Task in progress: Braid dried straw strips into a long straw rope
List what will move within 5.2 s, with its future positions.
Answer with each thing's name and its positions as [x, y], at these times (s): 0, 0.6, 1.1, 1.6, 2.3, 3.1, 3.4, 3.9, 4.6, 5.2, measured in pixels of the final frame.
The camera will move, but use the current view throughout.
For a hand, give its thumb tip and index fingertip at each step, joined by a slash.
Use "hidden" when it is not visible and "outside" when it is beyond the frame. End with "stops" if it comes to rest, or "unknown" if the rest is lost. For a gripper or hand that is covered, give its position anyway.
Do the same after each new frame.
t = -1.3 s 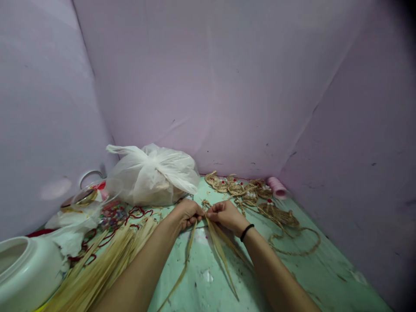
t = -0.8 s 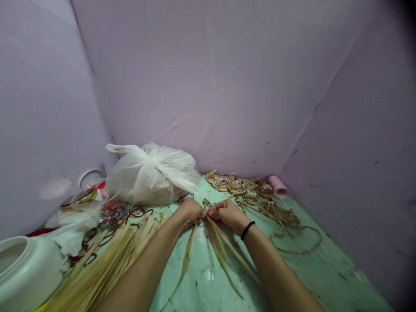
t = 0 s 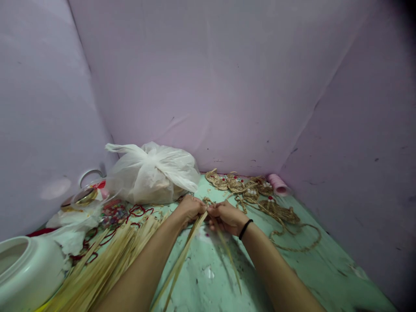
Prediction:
left hand: [207, 211]/[207, 213] [205, 216]/[205, 217] [202, 218]/[205, 218] [215, 225]/[213, 220] [203, 211]/[205, 212] [205, 216]/[204, 219] [205, 218]/[201, 219] [204, 220]/[205, 222] [193, 237]/[193, 242] [196, 222]/[196, 224]
right hand: [207, 211]/[210, 212] [209, 216]/[210, 215] [207, 215]/[211, 217] [212, 219]/[213, 215] [208, 218]/[210, 216] [212, 224]/[211, 228] [207, 224]/[207, 228] [207, 220]/[208, 223] [208, 219]/[210, 222] [208, 217]/[211, 221]

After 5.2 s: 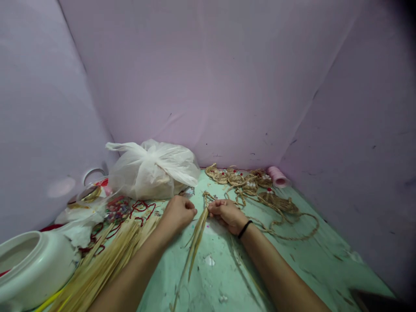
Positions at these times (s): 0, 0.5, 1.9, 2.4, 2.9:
left hand: [196, 215]/[197, 217] [204, 215]/[198, 215] stops
right hand: [208, 210]/[210, 213] [209, 209]/[210, 211] [210, 216]/[207, 214] [208, 219]/[206, 222] [208, 210]/[207, 214]

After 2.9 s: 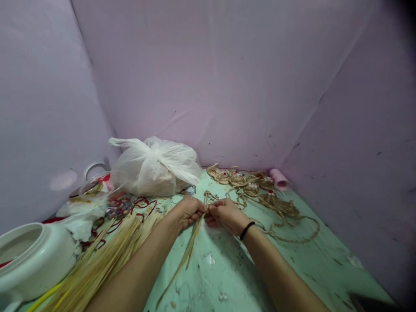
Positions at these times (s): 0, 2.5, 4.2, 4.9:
left hand: [206, 211]/[202, 211] [205, 213]/[201, 213] [208, 217]/[206, 219] [205, 215]/[203, 217]
right hand: [210, 209]/[209, 212] [210, 211]/[208, 215] [215, 218]/[214, 220] [212, 210]/[212, 214]

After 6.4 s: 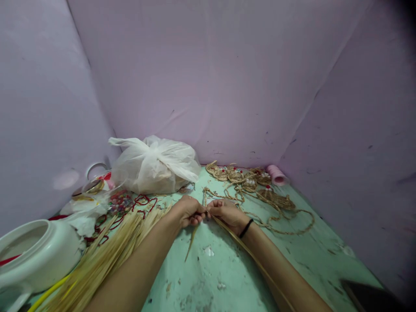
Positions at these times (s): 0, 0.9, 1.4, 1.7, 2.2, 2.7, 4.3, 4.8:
left hand: [205, 213]/[208, 216] [205, 214]/[200, 215] [204, 215]/[203, 217] [202, 220]/[201, 219] [202, 210]/[203, 215] [209, 220]/[205, 222] unknown

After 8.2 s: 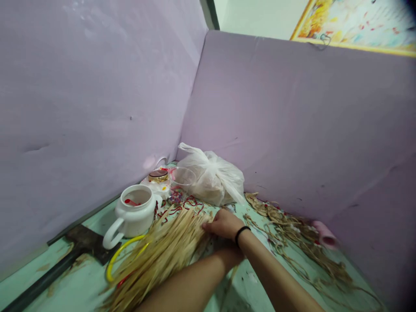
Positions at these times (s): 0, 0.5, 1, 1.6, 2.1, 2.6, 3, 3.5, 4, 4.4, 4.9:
single dried straw strip: [200, 232] [214, 221] [303, 254] [272, 273] [271, 270] [269, 268] [274, 270] [244, 271] [237, 272] [235, 277] [238, 281]
right hand: [204, 226]/[213, 234] [219, 207]/[220, 213] [288, 232]/[290, 238] [261, 244]/[254, 245] [262, 245]/[255, 244] [260, 245]/[256, 246] [257, 247]/[262, 250] [257, 242]/[259, 243] [255, 244]/[259, 249] [254, 245]/[256, 245] [255, 245]/[256, 248]

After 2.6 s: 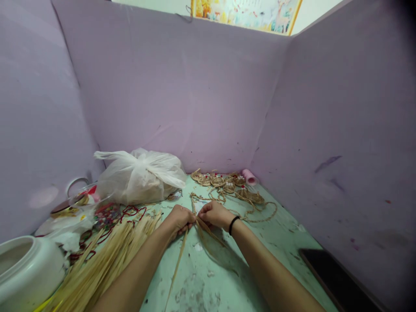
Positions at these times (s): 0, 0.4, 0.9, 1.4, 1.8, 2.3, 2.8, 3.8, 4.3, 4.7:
single dried straw strip: [211, 232] [214, 232] [189, 251] [184, 256] [183, 262] [186, 264] [184, 264] [181, 266] [178, 270] [169, 267]
left hand: [198, 218]/[193, 223] [196, 219]/[195, 224] [193, 221]/[194, 222] [196, 221]/[193, 225] [192, 221]/[190, 223] [189, 224]/[189, 226] [199, 224]/[199, 223] [195, 222]/[195, 225] [193, 222]/[191, 224] [191, 226]/[191, 229]

